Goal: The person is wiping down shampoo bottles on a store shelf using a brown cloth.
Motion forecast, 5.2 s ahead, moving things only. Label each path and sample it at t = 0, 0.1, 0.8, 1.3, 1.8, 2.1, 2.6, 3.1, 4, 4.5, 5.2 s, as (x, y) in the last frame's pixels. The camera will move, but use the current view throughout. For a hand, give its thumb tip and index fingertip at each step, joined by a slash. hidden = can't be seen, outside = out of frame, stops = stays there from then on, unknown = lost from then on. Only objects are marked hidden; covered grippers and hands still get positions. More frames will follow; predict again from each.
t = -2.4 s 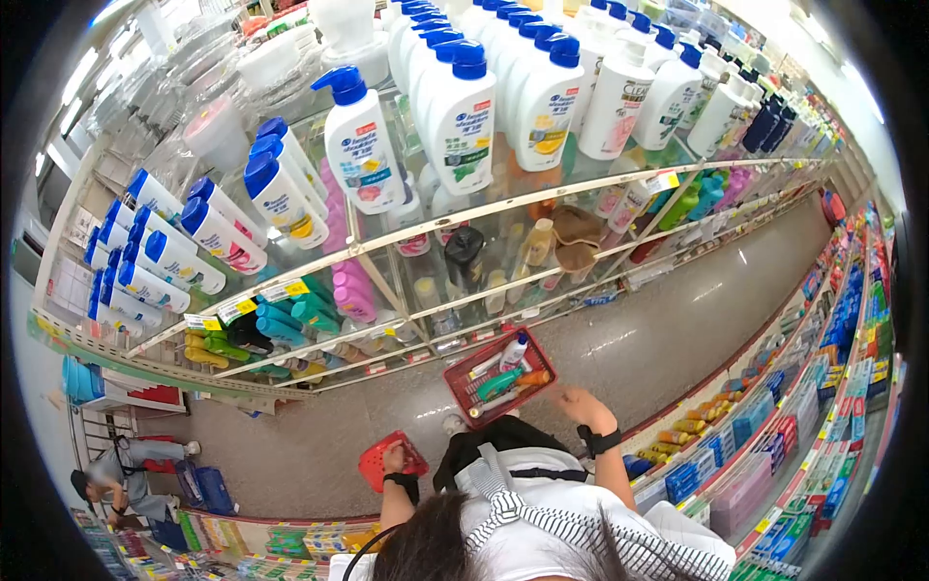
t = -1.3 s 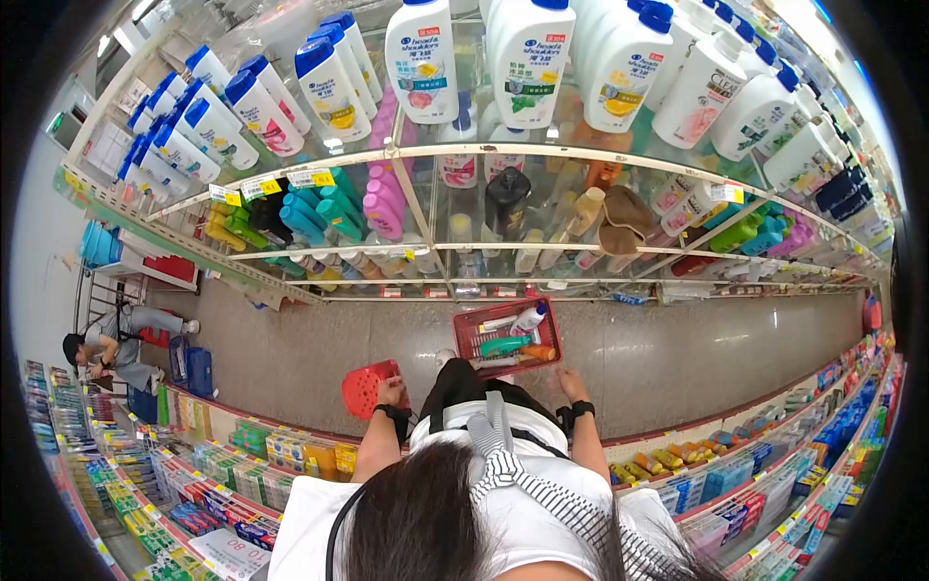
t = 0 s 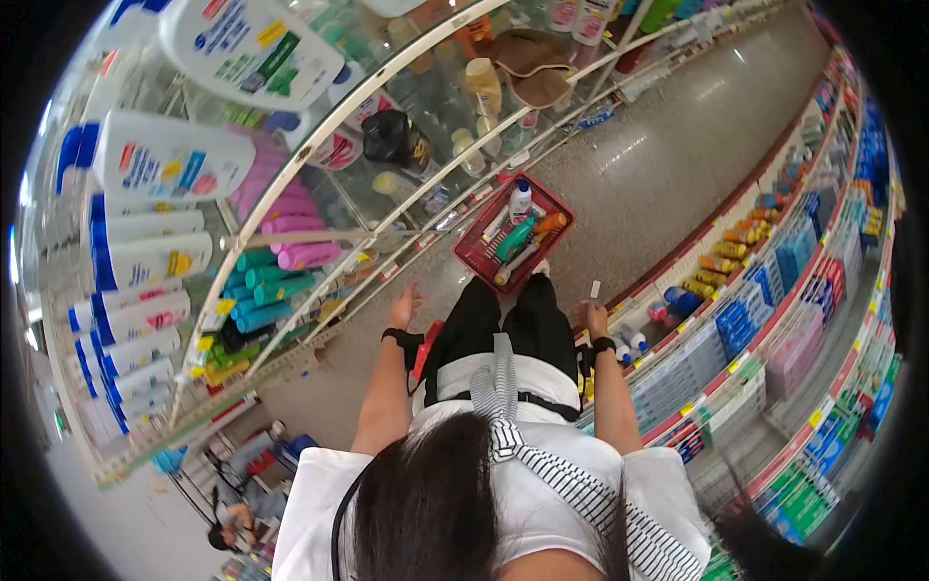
white shampoo bottle with blue pump and pink label: (520, 202) (520, 202) (520, 202) (522, 208) (516, 241) (564, 252) (522, 231) (476, 283) (559, 248) (552, 217) (550, 262)
brown cloth: (533, 67) (533, 67) (533, 67) (533, 67) (533, 67) (533, 67) (533, 67) (538, 64) (655, 140) (590, 219) (590, 224)
left hand: (409, 287)/(415, 287) (407, 268)/(414, 268) (521, 208)/(512, 204) (528, 214)/(520, 201) (518, 245)/(522, 223) (544, 273)/(551, 229) (485, 253)/(512, 200) (427, 350)/(482, 227) (531, 328)/(551, 222) (585, 343)/(552, 244) (610, 375)/(510, 248)
right hand: (586, 296)/(577, 297) (579, 314)/(571, 316) (531, 233)/(542, 227) (525, 211)/(530, 202) (521, 232)/(529, 221) (556, 265)/(579, 247) (557, 204)/(555, 189) (552, 83)/(551, 60) (669, 59)/(642, 58) (651, 328)/(608, 305) (656, 321)/(610, 318)

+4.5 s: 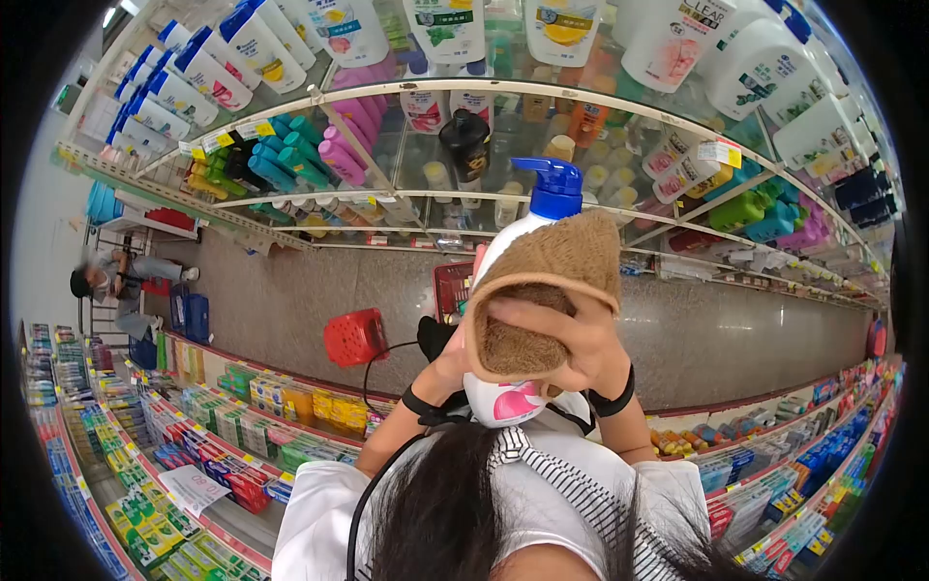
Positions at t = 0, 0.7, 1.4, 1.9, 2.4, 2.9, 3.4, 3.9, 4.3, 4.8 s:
white shampoo bottle with blue pump and pink label: (515, 254) (487, 271) (491, 267) (461, 228) (451, 271) (489, 251) (486, 256) (477, 289) (458, 291) (409, 271)
brown cloth: (544, 290) (541, 290) (542, 300) (505, 323) (540, 292) (556, 298) (541, 292) (551, 303) (540, 325) (522, 312)
left hand: (468, 346)/(502, 279) (467, 366)/(471, 249) (472, 334)/(463, 245) (418, 304)/(465, 247) (418, 338)/(443, 260) (482, 319)/(423, 219) (500, 320)/(462, 235) (493, 354)/(453, 249) (455, 353)/(431, 260) (411, 330)/(399, 255)
right hand: (523, 360)/(500, 304) (526, 340)/(492, 301) (527, 333)/(528, 259) (498, 397)/(457, 375) (508, 327)/(510, 261) (540, 297)/(523, 271) (500, 343)/(510, 275) (513, 368)/(516, 325) (495, 388)/(525, 291) (474, 358)/(509, 288)

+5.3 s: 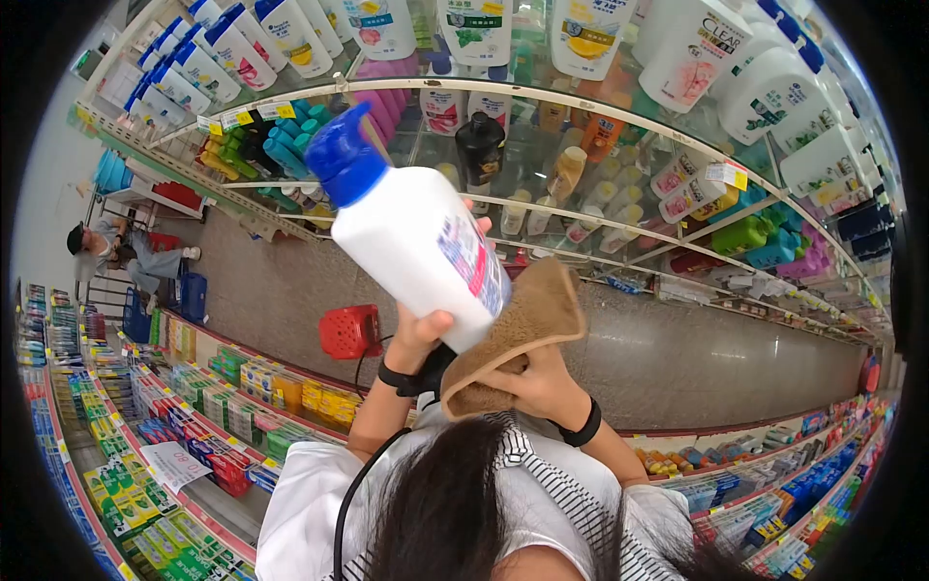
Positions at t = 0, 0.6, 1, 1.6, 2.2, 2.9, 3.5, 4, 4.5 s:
white shampoo bottle with blue pump and pink label: (421, 247) (445, 264) (457, 272) (434, 271) (415, 323) (433, 300) (393, 301) (372, 291) (384, 274)
brown cloth: (518, 334) (524, 305) (529, 327) (503, 338) (495, 333) (510, 305) (470, 337) (499, 334) (518, 291)
right hand: (488, 388)/(474, 370) (507, 374)/(482, 328) (524, 381)/(488, 350) (478, 419)/(434, 397) (475, 381)/(456, 310) (496, 312)/(473, 296) (469, 368)/(439, 330) (472, 367)/(491, 290) (507, 296)/(491, 285)

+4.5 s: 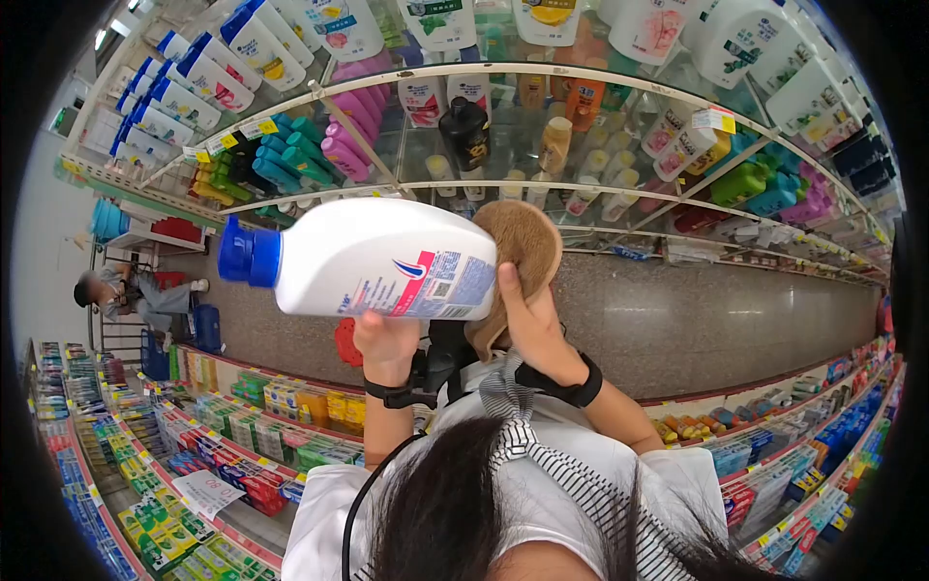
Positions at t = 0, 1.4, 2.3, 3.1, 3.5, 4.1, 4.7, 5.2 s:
white shampoo bottle with blue pump and pink label: (380, 261) (430, 309) (457, 305) (467, 278) (476, 280) (502, 326) (524, 323) (491, 295)
brown cloth: (518, 261) (539, 273) (550, 268) (537, 249) (528, 261) (494, 245) (507, 255) (586, 248)
left hand: (372, 317)/(357, 226) (490, 355)/(372, 248) (502, 294)/(485, 236) (517, 314)/(470, 245) (517, 312)/(490, 233) (491, 265)/(523, 251) (529, 338)/(532, 270) (503, 347)/(505, 246)
right hand: (507, 266)/(491, 260) (545, 252)/(519, 246) (554, 258)/(532, 248) (538, 279)/(529, 242) (544, 242)/(515, 247) (545, 244)/(511, 251) (544, 256)/(517, 258) (617, 252)/(588, 241)

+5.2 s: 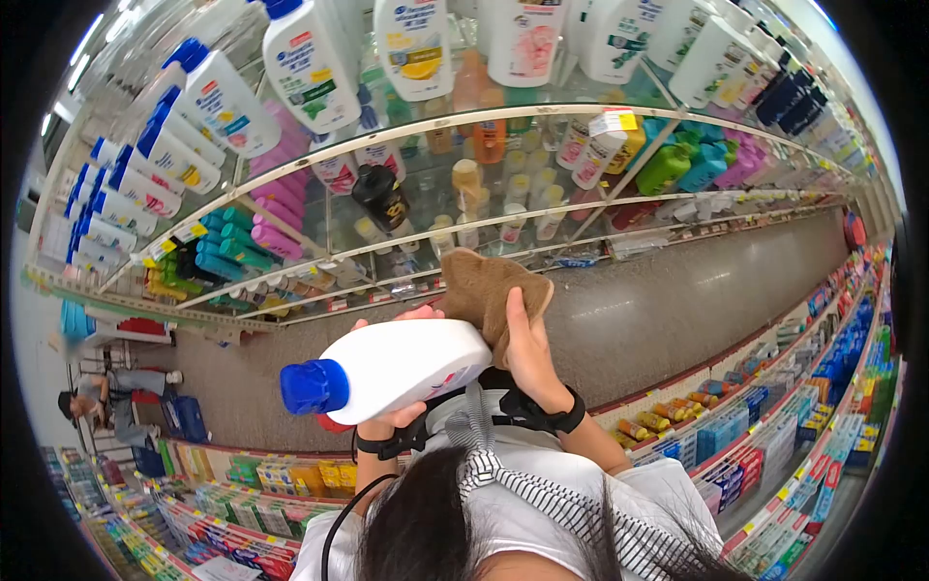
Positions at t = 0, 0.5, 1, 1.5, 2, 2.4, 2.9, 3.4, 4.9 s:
white shampoo bottle with blue pump and pink label: (399, 366) (401, 382) (414, 362) (418, 350) (393, 350) (426, 400) (412, 421) (426, 414) (425, 406)
brown cloth: (491, 295) (451, 338) (446, 329) (452, 310) (469, 326) (415, 313) (401, 326) (400, 343) (398, 336)
left hand: (419, 411)/(406, 318) (461, 391)/(430, 320) (470, 380)/(436, 328) (460, 378)/(430, 330) (425, 387)/(370, 316) (452, 425)/(419, 367) (436, 439)/(393, 374) (449, 438)/(414, 376) (449, 423)/(415, 376)
right hand: (519, 294)/(495, 286) (436, 400)/(434, 308) (416, 386)/(434, 293) (434, 381)/(420, 311) (452, 337)/(441, 319) (454, 354)/(442, 326) (451, 351)/(440, 334) (451, 360)/(440, 344) (435, 371)/(425, 349)

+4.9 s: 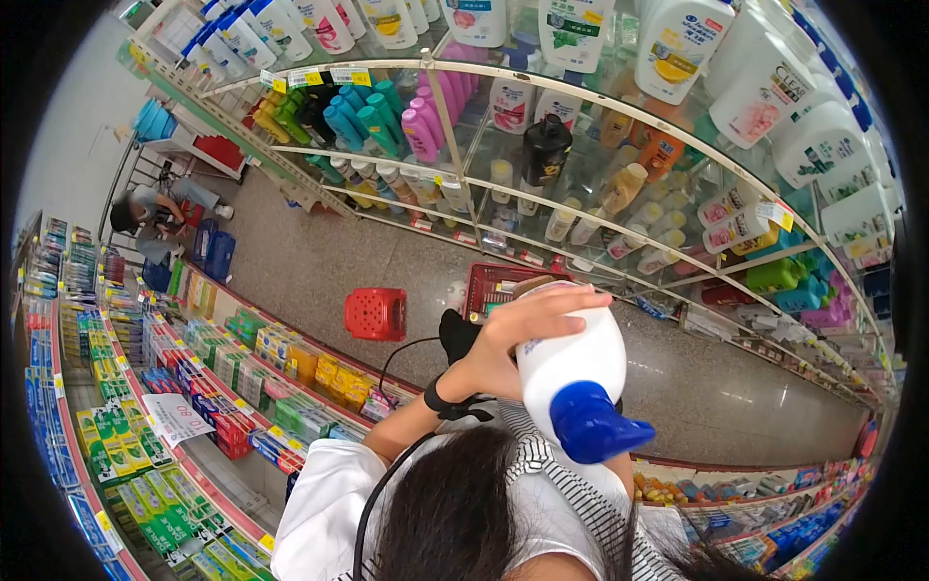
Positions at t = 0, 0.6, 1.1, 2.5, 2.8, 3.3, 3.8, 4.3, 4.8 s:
white shampoo bottle with blue pump and pink label: (572, 366) (570, 358) (548, 317) (546, 291) (515, 276) (484, 259) (467, 231) (451, 200) (425, 181)
brown cloth: (534, 285) (535, 281) (609, 322) (618, 300) (604, 314) (700, 217) (668, 195) stops
left hand: (575, 392)/(592, 334) (572, 388)/(588, 312) (566, 352)/(569, 262) (569, 344)/(552, 266) (532, 310)/(520, 239) (481, 282)/(480, 212) (458, 255)/(469, 200) (446, 214)/(462, 176) (414, 196)/(432, 163)
right hand: (556, 336)/(548, 311) (561, 333)/(554, 307) (587, 315)/(573, 300) (582, 338)/(601, 288) (576, 326)/(595, 292) (725, 192)/(727, 191) (679, 187)/(693, 193) (529, 152)/(570, 124) (529, 143)/(575, 127)

